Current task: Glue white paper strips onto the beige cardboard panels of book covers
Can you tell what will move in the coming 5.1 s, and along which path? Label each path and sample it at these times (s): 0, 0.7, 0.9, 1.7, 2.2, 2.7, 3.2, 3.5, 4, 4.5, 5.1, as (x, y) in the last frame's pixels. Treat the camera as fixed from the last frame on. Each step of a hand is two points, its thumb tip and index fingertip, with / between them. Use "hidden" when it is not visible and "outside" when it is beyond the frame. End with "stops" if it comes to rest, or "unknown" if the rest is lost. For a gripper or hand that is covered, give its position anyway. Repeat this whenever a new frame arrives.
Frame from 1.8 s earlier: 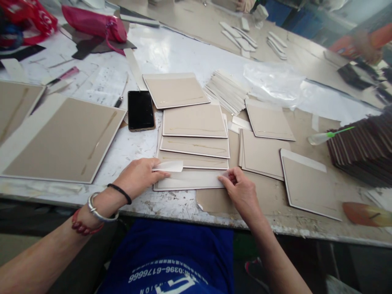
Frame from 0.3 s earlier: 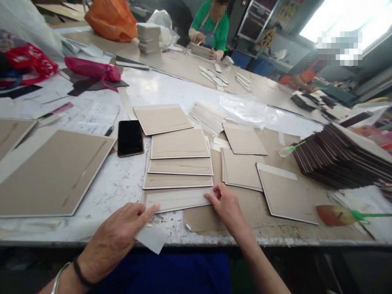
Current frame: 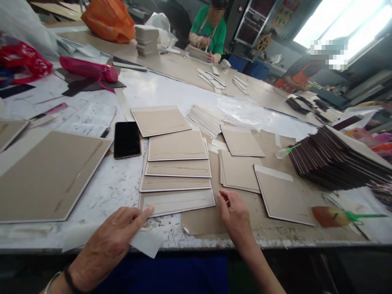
white paper strip: (126, 238) (121, 239) (119, 238) (116, 242) (126, 242) (123, 242) (123, 242) (123, 242) (125, 237) (153, 220) (160, 197)
left hand: (127, 225)/(154, 208) (130, 225)/(152, 210) (129, 227)/(152, 210) (135, 228)/(142, 215) (136, 230)/(148, 215) (135, 229)/(150, 214) (137, 230)/(151, 215) (136, 230)/(151, 216) (136, 224)/(144, 207) (136, 230)/(139, 197) (129, 190)/(125, 200)
right hand: (219, 197)/(217, 193) (205, 212)/(202, 196) (205, 212)/(201, 197) (154, 236)/(155, 209) (156, 235)/(155, 211) (193, 223)/(198, 200) (195, 223)/(199, 201) (195, 222)/(199, 201) (185, 231)/(187, 206) (173, 212)/(176, 223) (188, 197)/(189, 202)

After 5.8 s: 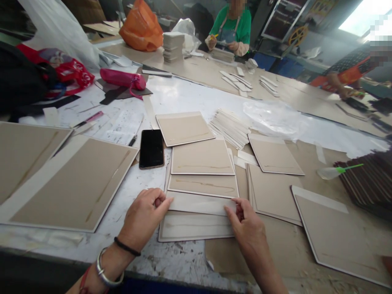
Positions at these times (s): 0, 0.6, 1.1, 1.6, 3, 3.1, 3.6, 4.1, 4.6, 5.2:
white paper strip: (201, 204) (201, 204) (198, 204) (193, 204) (214, 207) (214, 207) (213, 209) (213, 212) (206, 209) (209, 211)
beige cardboard cover panel: (203, 184) (203, 184) (203, 184) (203, 184) (203, 184) (203, 184) (203, 184) (198, 180) (195, 183) (195, 182)
left hand: (171, 198)/(163, 207) (172, 196)/(163, 206) (171, 197)/(163, 207) (169, 200)/(161, 201) (168, 218)/(180, 204) stops
right hand: (229, 205)/(231, 202) (228, 204)/(230, 201) (228, 204)/(231, 200) (227, 204)/(232, 201) (231, 204)/(233, 202) (231, 204)/(233, 201) (244, 203)/(239, 199) (241, 202)/(237, 193) (235, 202)/(232, 204) (234, 202)/(232, 203)

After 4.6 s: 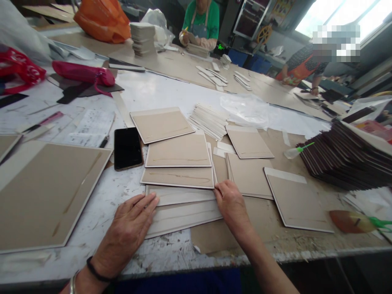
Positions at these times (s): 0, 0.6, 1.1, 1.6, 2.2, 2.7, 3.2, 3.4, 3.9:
white paper strip: (182, 195) (185, 196) (187, 198) (187, 199) (184, 197) (179, 199) (181, 200) (177, 204) (177, 204)
left hand: (151, 214)/(160, 199) (152, 213)/(161, 198) (151, 215)/(161, 199) (152, 213)/(162, 198) (152, 214)/(161, 199) (150, 213)/(160, 199) (142, 200)/(145, 186) (142, 180)/(143, 178) (145, 189)/(141, 191)
right hand: (216, 188)/(214, 191) (216, 189)/(215, 189) (217, 189)/(215, 188) (217, 188)/(215, 187) (217, 188)/(215, 189) (217, 188)/(216, 187) (219, 182)/(215, 186) (217, 180)/(216, 187) (218, 186)/(222, 190)

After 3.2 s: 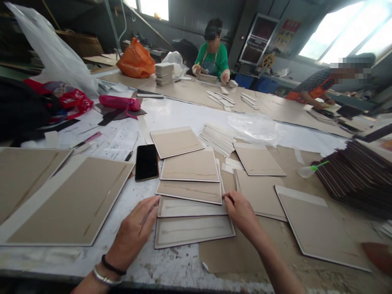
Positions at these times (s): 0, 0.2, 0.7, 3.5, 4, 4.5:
beige cardboard cover panel: (190, 190) (190, 191) (193, 194) (194, 210) stops
bunch of white paper strips: hidden hidden hidden (227, 166) (230, 155) (242, 149)
left hand: (157, 210)/(160, 197) (158, 191)/(158, 190) (161, 199)/(156, 201) unknown
right hand: (227, 198)/(223, 202) (225, 196)/(224, 203) (226, 202)/(230, 206) (227, 171)/(229, 163) (235, 160)/(232, 162) (256, 141)/(252, 145)

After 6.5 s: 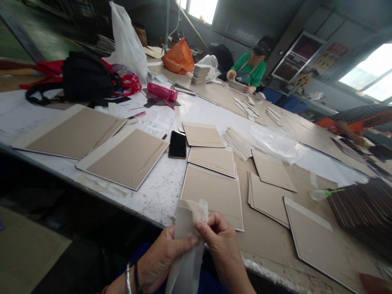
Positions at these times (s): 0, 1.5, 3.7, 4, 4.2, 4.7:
bunch of white paper strips: (189, 243) (167, 242) hidden (175, 232) stops
left hand: (198, 238)/(203, 236) (177, 230)/(182, 227) unknown
right hand: (197, 221)/(209, 233) (198, 202)/(205, 210) (237, 217)/(244, 223) (236, 217)/(241, 223) stops

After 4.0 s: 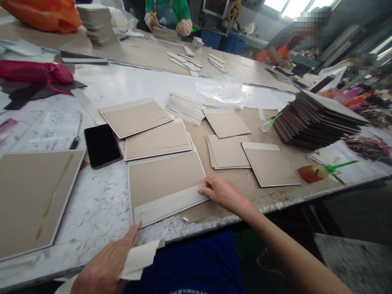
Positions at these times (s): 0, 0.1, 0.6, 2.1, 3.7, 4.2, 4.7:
bunch of white paper strips: (122, 264) (124, 264) (124, 263) (114, 269) hidden hidden (128, 273)
beige cardboard cover panel: (269, 164) (269, 164) (269, 164) (269, 164) (269, 164) (274, 163) (236, 156)
right hand: (201, 190)/(207, 192) (201, 190)/(208, 192) (201, 190)/(207, 192) (206, 190)/(209, 191) (249, 175)/(249, 174) (262, 172)/(259, 174) (220, 179)/(216, 178)

